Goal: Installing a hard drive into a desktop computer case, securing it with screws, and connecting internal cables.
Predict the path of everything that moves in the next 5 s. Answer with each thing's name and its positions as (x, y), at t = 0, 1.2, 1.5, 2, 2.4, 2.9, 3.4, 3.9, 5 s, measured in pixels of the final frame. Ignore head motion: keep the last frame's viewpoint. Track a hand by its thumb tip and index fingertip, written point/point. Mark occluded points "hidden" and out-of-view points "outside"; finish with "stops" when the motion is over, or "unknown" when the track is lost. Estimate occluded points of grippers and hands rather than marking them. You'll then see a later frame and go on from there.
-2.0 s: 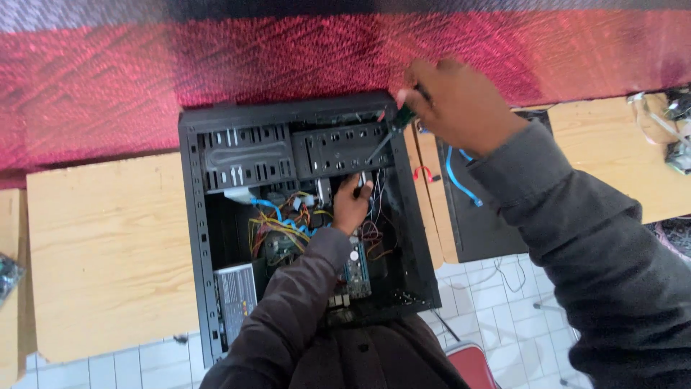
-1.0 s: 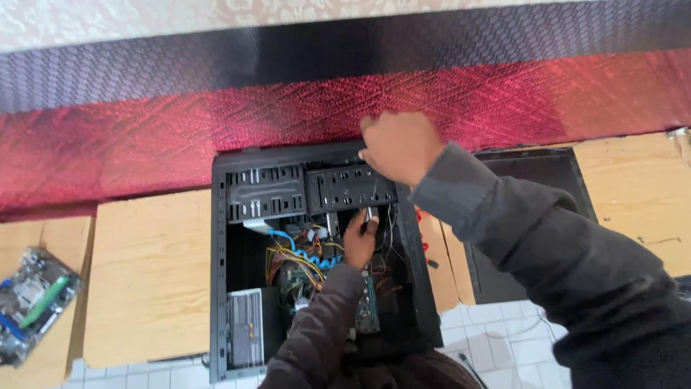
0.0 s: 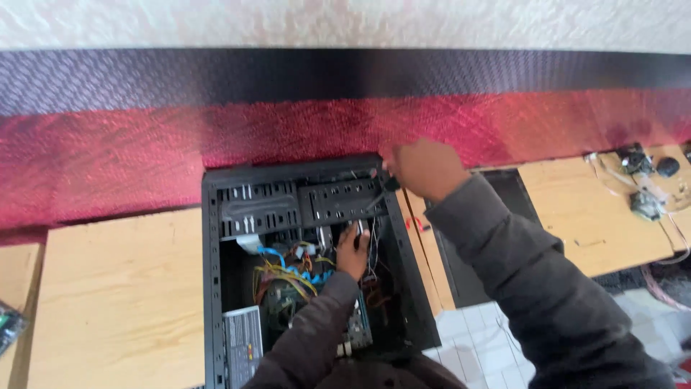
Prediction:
screwdriver with black and green handle: (389, 186) (393, 184) (384, 177) (383, 177) (382, 175) (378, 176) (392, 181) (386, 175) (378, 175)
left hand: (366, 233)/(354, 222) (373, 236)/(355, 219) (373, 239)/(355, 221) (374, 239)/(355, 222) (373, 239)/(356, 222) (373, 240)/(356, 222) (376, 240)/(359, 223) (374, 241)/(357, 224) (354, 250)/(368, 236)
right hand: (392, 166)/(407, 168) (402, 192)/(399, 159) (373, 176)/(387, 157) (386, 173)/(401, 151) (395, 176)/(390, 148) (386, 175)/(387, 146) (402, 170)/(419, 156) (387, 159)/(399, 151) (383, 174)/(383, 149)

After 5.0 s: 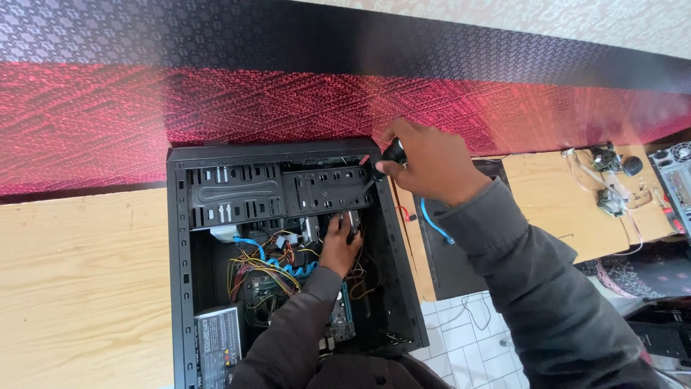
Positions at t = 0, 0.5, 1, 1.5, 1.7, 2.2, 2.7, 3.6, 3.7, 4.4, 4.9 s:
screwdriver with black and green handle: (380, 171) (370, 169) (370, 174) (382, 177) (465, 139) (498, 243) (512, 264) (540, 257) (543, 255) (546, 218) (534, 211)
left hand: (337, 240)/(352, 226) (357, 240)/(350, 215) (344, 242)/(356, 225) (356, 235)/(344, 210) (355, 238)/(346, 214) (353, 238)/(343, 212) (354, 240)/(344, 213) (353, 241)/(344, 214) (352, 241)/(344, 214) (342, 253)/(336, 225) (347, 250)/(340, 220)
right hand: (386, 170)/(387, 141) (376, 167)/(369, 147) (372, 177)/(368, 160) (383, 180)/(385, 156) (494, 148)/(513, 133) (484, 255)/(483, 240) (500, 268)/(505, 264) (537, 263)/(541, 259) (534, 261)/(546, 258) (525, 223)/(533, 220) (528, 220)/(530, 220)

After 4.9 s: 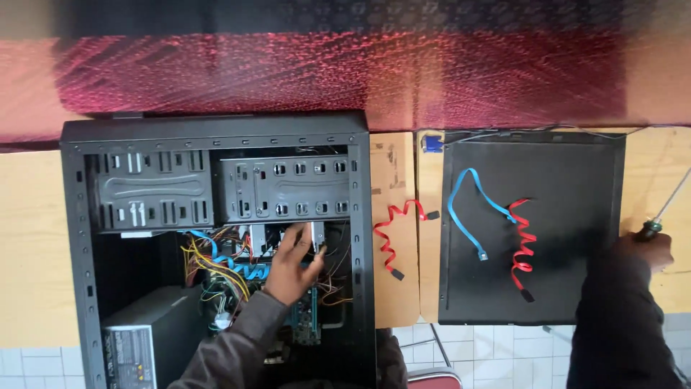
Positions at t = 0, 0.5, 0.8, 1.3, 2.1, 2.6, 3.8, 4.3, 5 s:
screwdriver with black and green handle: (653, 226) (549, 320) (424, 377) outside (521, 281) (673, 289) (687, 254) (658, 245) (483, 260)
left hand: (320, 256)/(312, 221) (316, 259)/(304, 219) (297, 302)/(291, 268) outside (237, 321)/(250, 320) (225, 301)/(241, 303) (219, 290)/(233, 286) (221, 289)/(231, 285) (207, 303)/(223, 307)
right hand: (636, 237)/(640, 237) (524, 301)/(528, 307) outside/(396, 388) outside (483, 264)/(490, 267) (639, 277)/(648, 276) (662, 257)/(658, 261) (656, 255)/(647, 258) (466, 269)/(481, 271)

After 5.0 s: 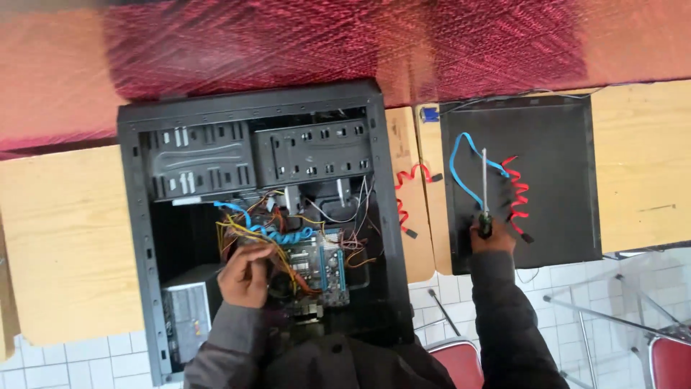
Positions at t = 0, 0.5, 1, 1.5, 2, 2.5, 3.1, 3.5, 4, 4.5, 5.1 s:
screwdriver with black and green handle: (485, 216) (484, 309) (410, 385) outside outside outside (372, 281) (429, 249) (435, 179) (419, 172) (391, 161)
small metal screw: hidden hidden hidden hidden (263, 362) (257, 331) (265, 248) (353, 169) (344, 132) (335, 132) (314, 140)
left hand: (258, 249)/(272, 251) (343, 338)/(352, 320) outside outside outside/(236, 388) (236, 368)/(255, 354) (252, 258)/(265, 247) (327, 237)/(306, 200) (346, 208)/(328, 179) (348, 209)/(339, 181) (348, 208)/(336, 178)
right hand: (471, 226)/(485, 227) (409, 305)/(445, 312) (342, 388)/outside outside outside outside/(347, 372) (401, 307)/(404, 282) (463, 280)/(454, 264) (476, 202)/(472, 187) (451, 191)/(456, 177) (417, 171)/(435, 154)

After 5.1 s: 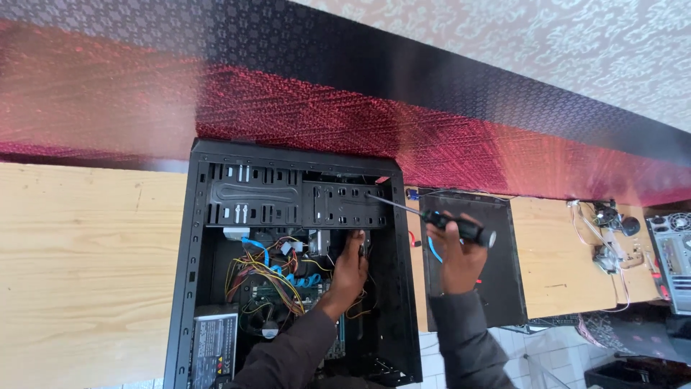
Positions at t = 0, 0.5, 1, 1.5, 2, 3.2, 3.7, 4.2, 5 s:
screwdriver with black and green handle: (430, 216) (416, 171) (414, 169) (404, 171) (409, 182) (411, 179) (409, 178) (405, 178) (409, 182)
right hand: (453, 224)/(462, 215) (435, 167)/(456, 130) (437, 166)/(440, 136) (418, 166)/(434, 143) (430, 170)/(436, 157) (435, 175)/(441, 153) (426, 181)/(434, 149) (421, 180)/(423, 148) (428, 185)/(431, 156)

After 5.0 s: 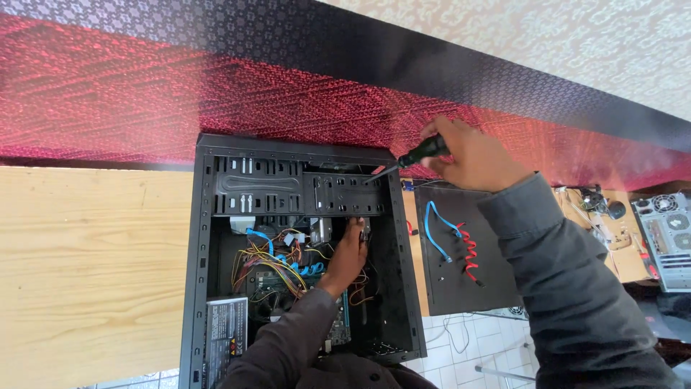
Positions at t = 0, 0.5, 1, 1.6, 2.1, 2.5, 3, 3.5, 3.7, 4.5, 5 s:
right hand: (424, 163)/(425, 135) (425, 168)/(431, 129) (422, 159)/(424, 126) (431, 165)/(438, 131) (430, 168)/(431, 131) (424, 162)/(433, 128) (421, 152)/(435, 136) (415, 163)/(432, 146) (417, 169)/(426, 135) (413, 166)/(417, 146) (431, 174)/(432, 148)

